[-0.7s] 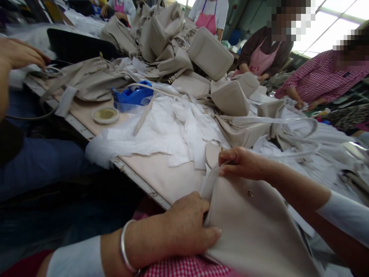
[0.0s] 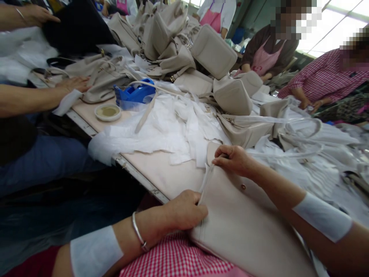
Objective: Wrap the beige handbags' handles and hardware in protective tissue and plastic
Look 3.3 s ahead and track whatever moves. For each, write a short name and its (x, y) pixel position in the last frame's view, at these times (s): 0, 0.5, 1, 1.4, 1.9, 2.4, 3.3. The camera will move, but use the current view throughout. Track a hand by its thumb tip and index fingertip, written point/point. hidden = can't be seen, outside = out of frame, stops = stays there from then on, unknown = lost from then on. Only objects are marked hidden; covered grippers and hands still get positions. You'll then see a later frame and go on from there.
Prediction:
beige flap handbag with gold clasp: (245, 222) (249, 222) (247, 223) (248, 222) (235, 216) (244, 221) (228, 216)
left hand: (204, 209)/(208, 217) (221, 207)/(212, 203) (214, 204)/(208, 204) (216, 199)/(208, 202) (207, 195)/(200, 190) (207, 196)/(202, 200) (221, 203)/(213, 203)
right hand: (213, 161)/(217, 161) (219, 163)/(215, 147) (219, 160)/(215, 154) (216, 162)/(213, 154) (208, 166)/(205, 163) (265, 173)/(265, 169) unknown

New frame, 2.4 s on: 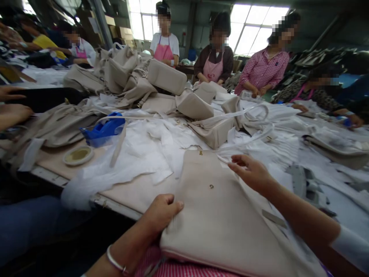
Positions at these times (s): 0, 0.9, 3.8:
beige flap handbag with gold clasp: (222, 215) (213, 215) (216, 210)
left hand: (185, 205)/(184, 210) (199, 206)/(197, 209) (221, 204)/(226, 190)

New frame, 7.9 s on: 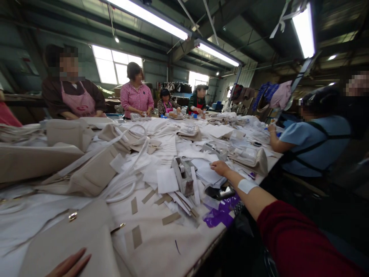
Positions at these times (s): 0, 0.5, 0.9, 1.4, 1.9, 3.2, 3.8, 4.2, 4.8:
white tissue sheet: (205, 168) (190, 151) (48, 253) outside outside outside outside outside outside
right hand: (210, 169)/(211, 166) (193, 144)/(192, 145) outside outside outside outside (108, 249)/(106, 264) outside outside/(89, 249)

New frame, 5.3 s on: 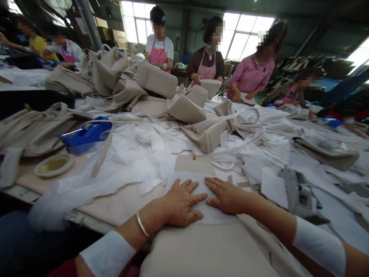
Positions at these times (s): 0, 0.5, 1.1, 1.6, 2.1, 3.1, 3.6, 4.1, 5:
beige flap handbag with gold clasp: (205, 242) (205, 234) (210, 244) (210, 245) (215, 250) (210, 259) (216, 253) (210, 269) (212, 263)
white tissue sheet: (206, 200) (209, 200) (211, 209) (212, 209) (189, 204) (164, 206) (162, 208) stops
left hand: (202, 219)/(208, 195) (203, 220)/(209, 196) (203, 220)/(209, 198) (202, 220)/(209, 196) (203, 263)/(202, 232) outside/(201, 245) unknown
right hand: (207, 201)/(204, 183) (192, 166)/(195, 157) (199, 182)/(201, 184) (202, 185)/(206, 190) (198, 197)/(202, 202) (197, 205)/(199, 212) (204, 216)/(202, 218) (198, 212)/(202, 214) (202, 218)/(204, 215)

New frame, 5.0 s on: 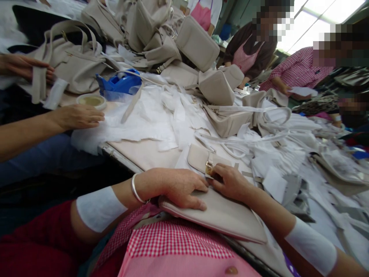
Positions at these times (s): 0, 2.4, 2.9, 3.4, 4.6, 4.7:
beige flap handbag with gold clasp: (218, 205) outside hidden hidden hidden hidden
beige backpack-style handbag with straps: (228, 121) (228, 121) (228, 121) (234, 124) (222, 152) (220, 148)
right hand: (211, 179)/(213, 178) outside unknown

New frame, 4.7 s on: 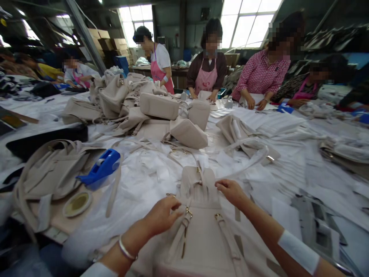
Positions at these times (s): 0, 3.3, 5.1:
beige backpack-style handbag with straps: (202, 235) (190, 214) hidden
left hand: (182, 214)/(181, 213) (184, 141)/(183, 143) unknown
right hand: (218, 185)/(214, 186) (186, 243)/(182, 213) outside

